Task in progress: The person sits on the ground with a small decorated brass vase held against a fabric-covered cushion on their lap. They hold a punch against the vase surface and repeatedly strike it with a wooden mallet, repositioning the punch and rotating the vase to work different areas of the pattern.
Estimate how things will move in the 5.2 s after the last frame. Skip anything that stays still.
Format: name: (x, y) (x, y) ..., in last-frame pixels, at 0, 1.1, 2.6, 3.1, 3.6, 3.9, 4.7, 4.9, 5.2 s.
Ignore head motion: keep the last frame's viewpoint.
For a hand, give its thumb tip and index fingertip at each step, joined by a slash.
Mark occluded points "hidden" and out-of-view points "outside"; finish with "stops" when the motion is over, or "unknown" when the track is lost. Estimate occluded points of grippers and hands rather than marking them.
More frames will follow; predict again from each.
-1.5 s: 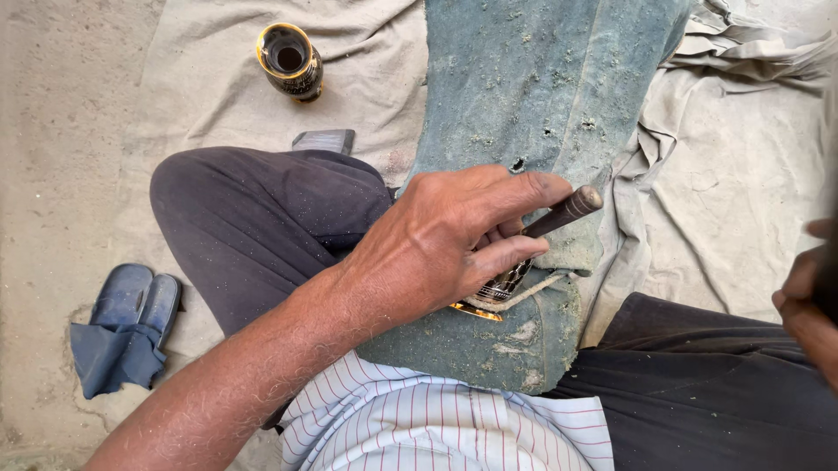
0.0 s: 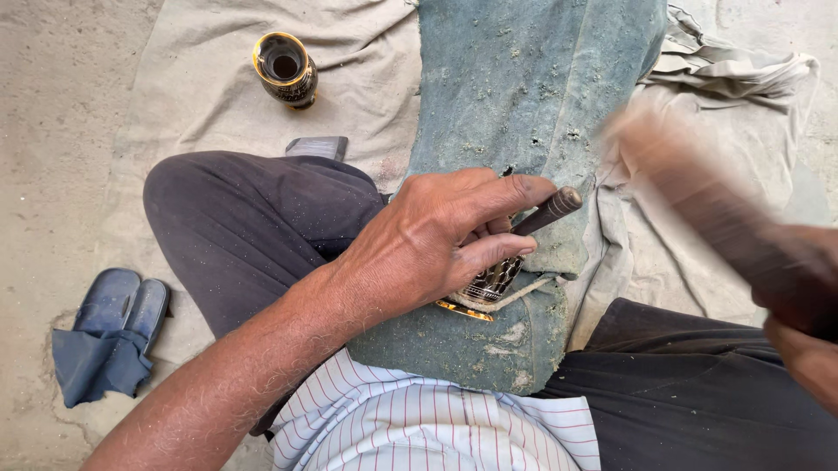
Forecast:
wooden mallet stick: (727, 222) (719, 253) (818, 219) (710, 257) (810, 232) (726, 233) (728, 234) (795, 183) (723, 247)
left hand: (528, 253)/(549, 191) (525, 257)/(550, 196) (537, 257)/(563, 203) (538, 255)/(566, 197) (539, 257)/(563, 199) (535, 257)/(561, 203) (534, 257)/(553, 194) (531, 257)/(550, 194) (532, 263)/(553, 209)
right hand: (802, 283)/(772, 264) (804, 317)/(804, 289) (765, 314)/(753, 295) (772, 296)/(745, 275) (779, 304)/(754, 286) (779, 302)/(758, 284) (773, 328)/(774, 299) stops

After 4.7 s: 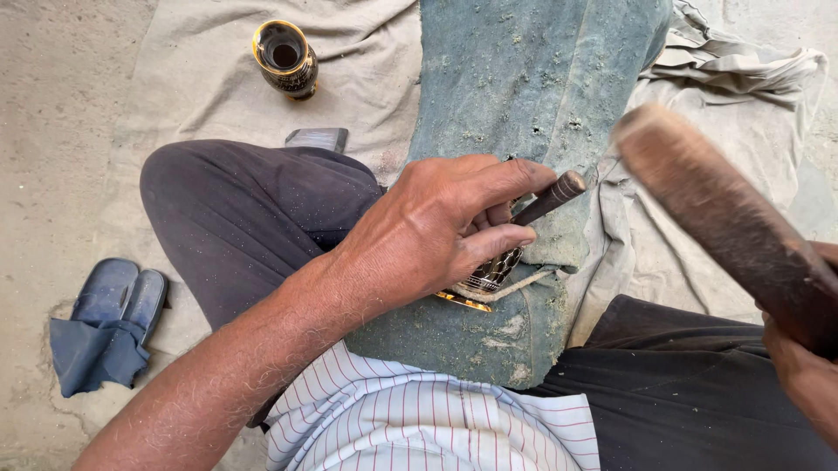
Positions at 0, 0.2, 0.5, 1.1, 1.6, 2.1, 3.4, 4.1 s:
dark metal punch: (543, 203) (542, 202) (545, 215) (431, 147) (439, 214) (481, 204) (603, 246) (550, 211)
wooden mallet stick: (731, 229) (800, 177) (725, 242) (764, 252) (578, 246) (597, 250) (616, 313) (712, 302)
left hand: (528, 244)/(547, 178) (525, 243)/(545, 178) (526, 249)/(547, 193) (446, 196)/(432, 113) (441, 250)/(443, 200) (491, 243)/(481, 190) (562, 267)/(608, 229) (544, 243)/(554, 181)
right hand: (775, 325)/(777, 295) (778, 325)/(781, 294) (774, 328)/(779, 297) (669, 298)/(696, 254) (553, 344)/(532, 264) (562, 330)/(560, 277) (612, 386)/(635, 351) (648, 355)/(664, 345)

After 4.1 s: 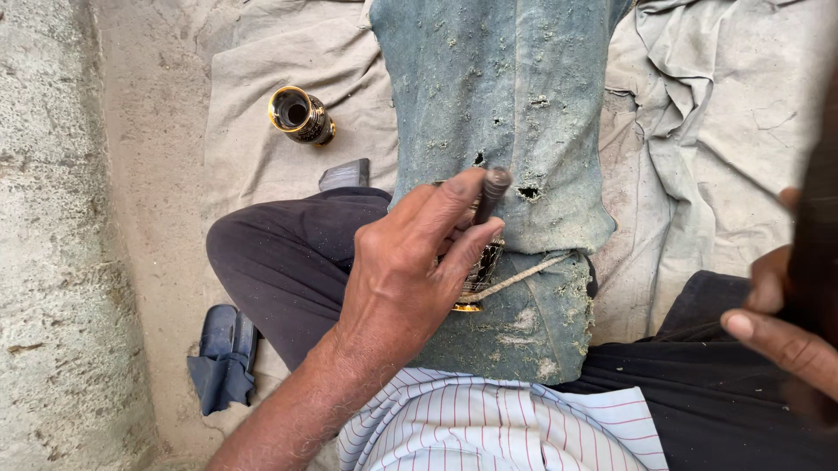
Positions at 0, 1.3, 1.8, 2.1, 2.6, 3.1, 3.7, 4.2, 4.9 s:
dark metal punch: (488, 200) (491, 199) (501, 199) (503, 199) (506, 197) (508, 204) (508, 208) (524, 205) (532, 219)
wooden mallet stick: (818, 249) (808, 123) (816, 116) (709, 198) (689, 188) outside outside outside (741, 267)
left hand: (495, 232)/(481, 171) (500, 232)/(485, 180) (501, 233)/(495, 174) (499, 234)/(496, 175) (499, 237)/(505, 174) (497, 235)/(507, 178) (496, 248)/(511, 180) (509, 242)/(527, 182) (508, 249)/(534, 198)
right hand: (740, 326)/(761, 311) (747, 223)/(752, 250) (746, 260)/(759, 195) (748, 272)/(764, 221) (755, 271)/(779, 242) (790, 293)/(823, 275) (797, 323)/(834, 327) (777, 353)/(829, 367) (729, 334)/(757, 273)

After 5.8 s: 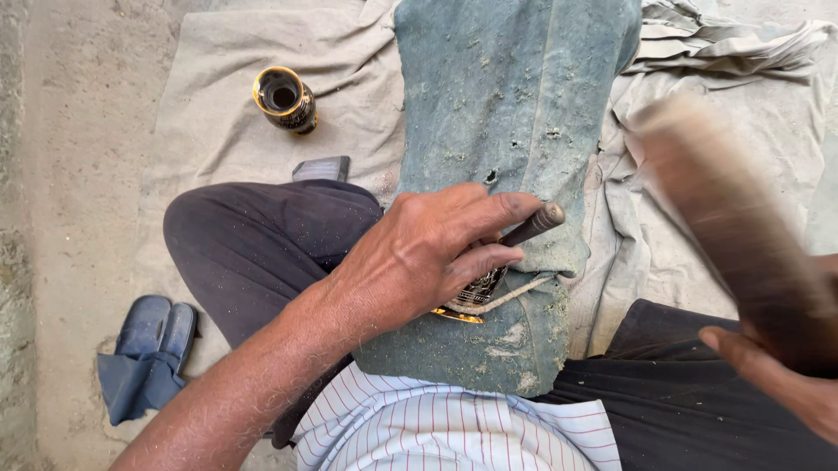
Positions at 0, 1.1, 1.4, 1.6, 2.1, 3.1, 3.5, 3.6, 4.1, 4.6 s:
dark metal punch: (529, 228) (535, 230) (538, 228) (536, 229) (521, 247) (519, 269) (516, 266) stops
wooden mallet stick: (740, 235) (675, 247) (764, 219) (677, 255) (761, 328) (661, 309) (665, 302) (725, 260) (665, 298) (688, 297)
left hand: (519, 262)/(534, 205) (515, 263)/(544, 207) (516, 262)/(542, 204) (519, 267)/(548, 204) (509, 281)/(527, 226) (506, 298)/(528, 244) stops
right hand: (707, 341)/(732, 316) (670, 329)/(701, 309) (691, 331)/(717, 330) (689, 334)/(726, 333) (669, 335)/(702, 307) (682, 377)/(698, 336) (684, 365)/(713, 336) (685, 366)/(701, 343) (689, 373)/(706, 337) (707, 389)/(729, 359)

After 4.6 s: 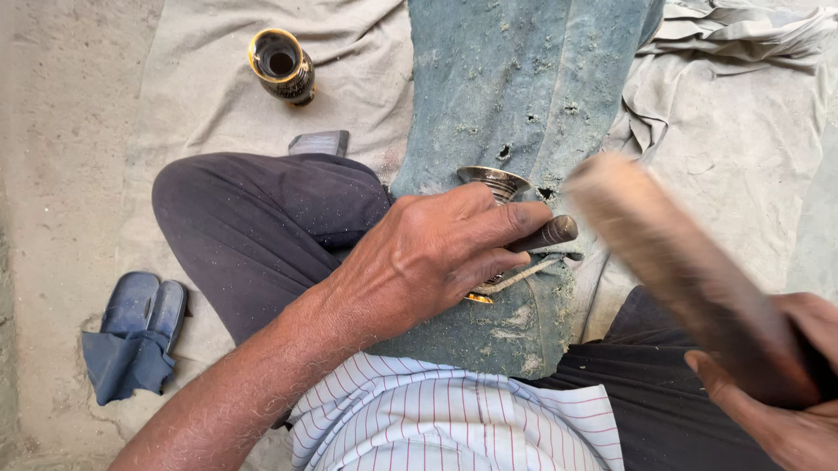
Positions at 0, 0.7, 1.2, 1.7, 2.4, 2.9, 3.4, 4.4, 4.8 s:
dark metal punch: (538, 235) (544, 238) (553, 248) (557, 251) (559, 256) (561, 258) (567, 257) (539, 236) (541, 233)
wooden mallet stick: (691, 281) (705, 284) (718, 305) (708, 309) (748, 313) (681, 327) (748, 324) (770, 278) (766, 271)
left hand: (523, 274)/(547, 210) (535, 273)/(544, 228) (533, 278)/(560, 230) (539, 278)/(570, 234) (539, 285)/(569, 238) (543, 283)/(573, 241) (555, 283)/(587, 241) (522, 270)/(553, 208) (523, 268)/(558, 211)
right hand: (706, 372)/(729, 343) (706, 377)/(739, 351) (708, 387)/(744, 351) (689, 384)/(726, 351) (706, 390)/(728, 376) (697, 407)/(716, 377) (680, 404)/(706, 366) (723, 361)/(742, 339) (722, 354)/(736, 330)

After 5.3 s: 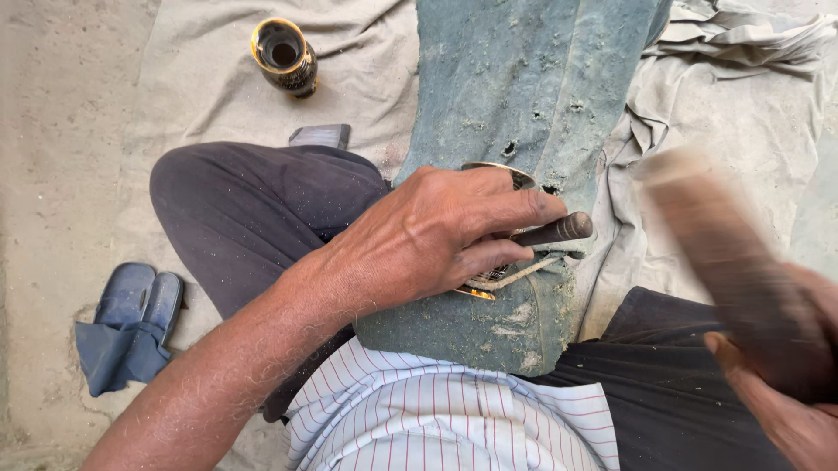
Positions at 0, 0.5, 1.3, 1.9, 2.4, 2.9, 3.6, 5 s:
dark metal punch: (549, 232) (549, 227) (550, 218) (550, 217) (551, 213) (548, 214) (550, 208) (539, 216)
wooden mallet stick: (736, 275) (791, 265) (706, 272) (715, 271) (803, 244) (740, 255) (828, 257) (764, 257)
left hand: (528, 262)/(562, 207) (526, 261)/(561, 205) (530, 249)/(561, 190) (529, 250)/(563, 187) (526, 250)/(561, 190) (529, 247)/(562, 187) (530, 243)/(564, 182) (524, 243)/(559, 188)
right hand: (727, 358)/(734, 336) (722, 346)/(727, 316) (782, 310)/(749, 304) (765, 320)/(753, 296) (774, 325)/(760, 304) (779, 316)/(762, 296) (795, 313)/(773, 296) (752, 321)/(764, 323)

